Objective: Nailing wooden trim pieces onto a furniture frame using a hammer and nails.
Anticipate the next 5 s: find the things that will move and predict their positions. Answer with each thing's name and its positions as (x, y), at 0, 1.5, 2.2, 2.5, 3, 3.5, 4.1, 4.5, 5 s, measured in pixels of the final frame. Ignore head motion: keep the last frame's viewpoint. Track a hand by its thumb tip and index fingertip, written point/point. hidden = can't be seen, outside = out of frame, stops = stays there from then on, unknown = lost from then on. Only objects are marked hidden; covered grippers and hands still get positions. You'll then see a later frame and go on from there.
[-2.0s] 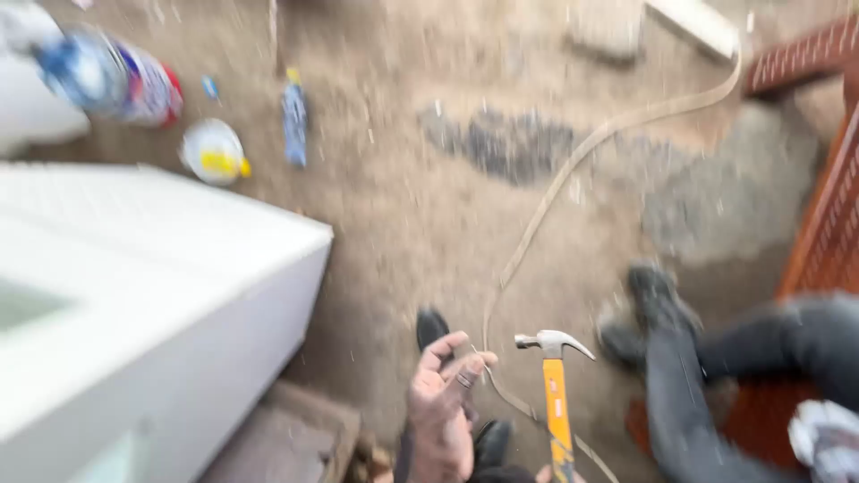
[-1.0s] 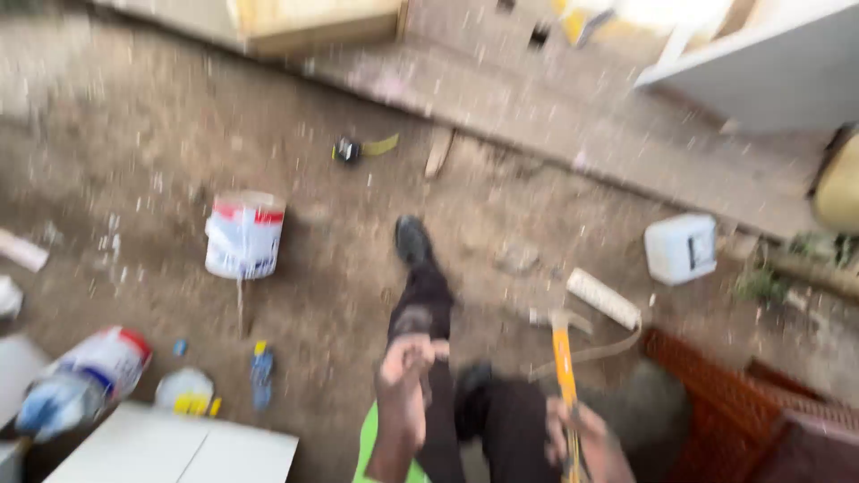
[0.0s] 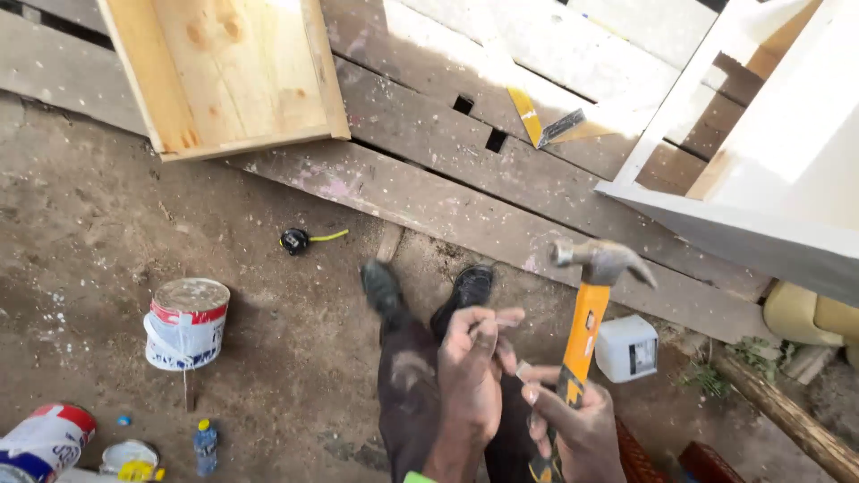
claw hammer with orange and black handle: (577, 356) (581, 73) (771, 134) (764, 135) (740, 138) (713, 109) (744, 134) (748, 116) (752, 136)
small metal nail: (478, 329) (555, 177) hidden hidden hidden hidden hidden hidden hidden
left hand: (490, 323)/(489, 322) (575, 153)/(571, 152) (684, 168)/(689, 165) (688, 164)/(694, 161) (689, 161)/(694, 166) (690, 164)/(698, 165) (694, 167)/(697, 169) (709, 175)/(693, 174) (702, 186)/(689, 181)
right hand: (524, 392)/(519, 382) (591, 77)/(591, 102) (785, 150)/(807, 154) (777, 147)/(786, 155) (745, 144)/(728, 125) (728, 123)/(704, 97) (754, 139)/(728, 118) (761, 127)/(735, 101) (765, 142)/(736, 125)

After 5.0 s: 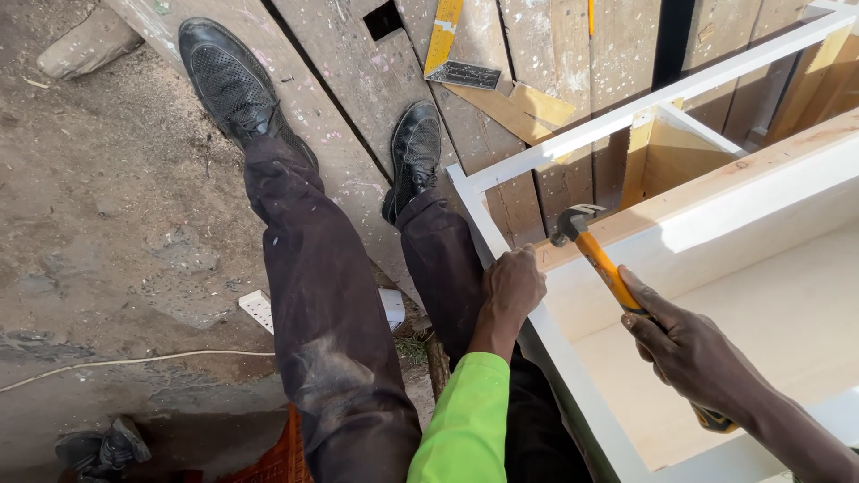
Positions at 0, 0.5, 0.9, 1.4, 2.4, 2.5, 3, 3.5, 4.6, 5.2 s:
claw hammer with orange and black handle: (624, 295) (646, 239) (639, 234) (689, 217) (597, 256) (604, 240) (596, 291) hidden outside outside
small metal nail: hidden hidden hidden hidden hidden (455, 205) (433, 140) outside hidden outside
left hand: (537, 271)/(530, 255) (515, 271)/(530, 245) (513, 275)/(518, 235) (511, 271)/(502, 230) (468, 217)/(475, 207) (450, 201)/(469, 195) (474, 111)/(436, 103) outside outside outside
right hand: (632, 316)/(619, 267) (649, 279)/(648, 207) (650, 282)/(651, 208) (647, 280)/(671, 212) (606, 290)/(598, 238) (608, 274)/(605, 219) (590, 318)/(605, 275) unknown

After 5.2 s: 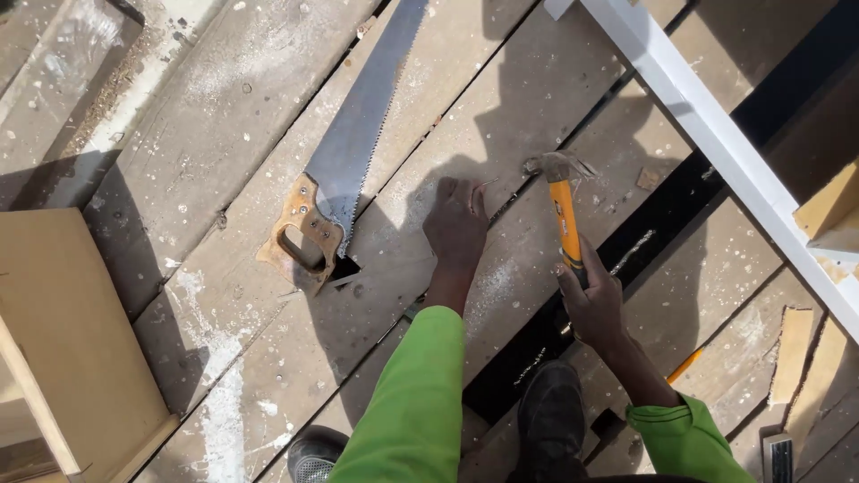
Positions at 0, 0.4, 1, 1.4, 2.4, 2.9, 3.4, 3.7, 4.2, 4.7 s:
claw hammer with orange and black handle: (570, 244) (564, 246) (562, 254) (562, 263) (537, 265) (550, 267) (541, 263) (553, 263) (544, 263) (551, 279)
right hand: (556, 259)/(568, 227) (547, 265)/(561, 239) (546, 273)/(548, 262) (551, 272)/(558, 240) (536, 282)/(544, 245) (542, 287)/(556, 250) (535, 279)/(540, 239) (545, 284)/(557, 242) (542, 277)/(552, 236) (543, 294)/(556, 255)

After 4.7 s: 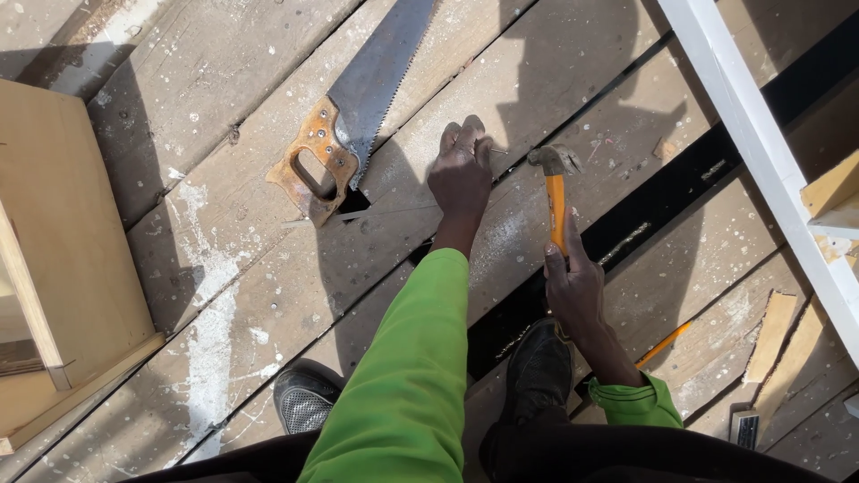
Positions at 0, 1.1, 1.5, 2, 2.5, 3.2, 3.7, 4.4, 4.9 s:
left hand: (489, 142)/(481, 140) (486, 145)/(481, 147) (487, 147)/(481, 149) (485, 143)/(478, 149) stops
right hand: (549, 245)/(565, 209) (550, 237)/(570, 196) (543, 237)/(557, 195) (544, 234)/(556, 194) (552, 236)/(569, 196) (543, 245)/(557, 206) (545, 244)/(563, 207) (542, 240)/(559, 202) (543, 239)/(561, 200)

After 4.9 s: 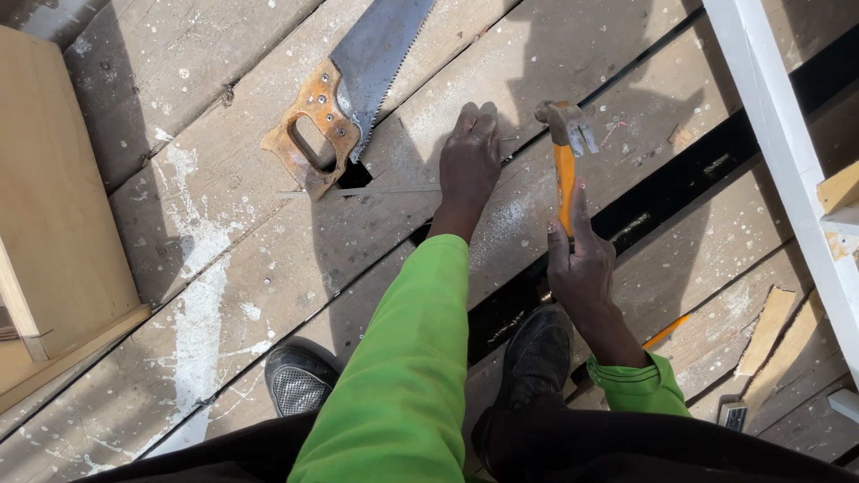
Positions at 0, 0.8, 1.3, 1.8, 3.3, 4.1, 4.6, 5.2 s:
claw hammer with orange and black handle: (566, 212) (568, 221) (549, 224) (567, 215) (577, 181) stops
small metal nail: (507, 138) (507, 144) (509, 147) (511, 142) (628, 112) (637, 102) (632, 143) (626, 189)
left hand: (496, 137)/(492, 138) (496, 143)/(493, 146) (496, 145)/(494, 148) (495, 143)/(494, 147) (615, 122)/(630, 111) (622, 109)/(642, 91) (617, 167)/(620, 156) (564, 153)/(558, 141)
right hand: (554, 227)/(575, 187) (555, 236)/(578, 196) (541, 237)/(558, 200) (556, 226)/(573, 189) (595, 151)/(619, 128) (652, 111)/(640, 90) (633, 148)/(629, 144) (633, 188)/(632, 191)

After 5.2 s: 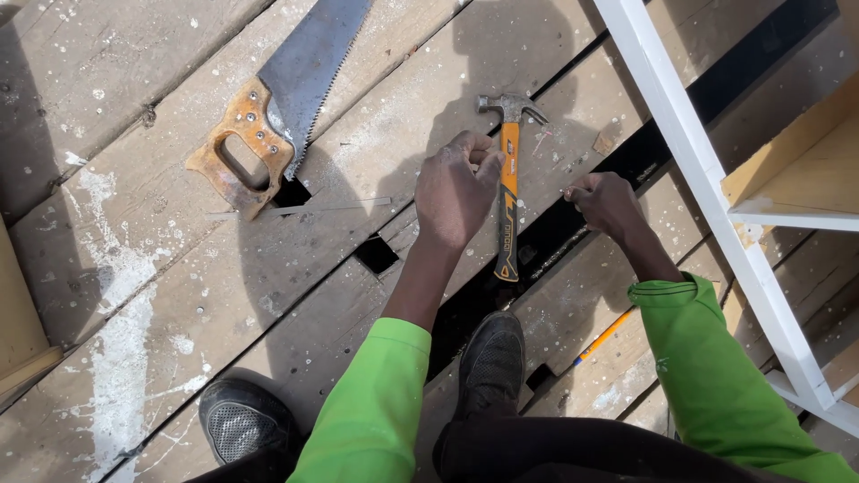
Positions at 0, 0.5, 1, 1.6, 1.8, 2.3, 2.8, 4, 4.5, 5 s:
small metal nail: (565, 192) (561, 181) (556, 166) (536, 183) (539, 180) (567, 190) (563, 199) (567, 199) (560, 203) (577, 183)
left hand: (497, 155)/(491, 144) (499, 157)/(499, 147) (510, 169)/(514, 165) (528, 167)/(537, 171) (527, 168)/(540, 177) (520, 172)/(504, 157) (508, 161)/(502, 161) (505, 159)/(502, 159) (518, 182)/(520, 179) (515, 176)/(517, 172)
right hand: (570, 191)/(571, 194) (569, 188)/(580, 197) (562, 174)/(554, 170) (541, 181)/(538, 181) (545, 180)/(538, 185) (568, 191)/(565, 195) (568, 203)/(567, 206) (573, 211)/(570, 211) (568, 211)/(565, 211) (584, 189)/(580, 189)

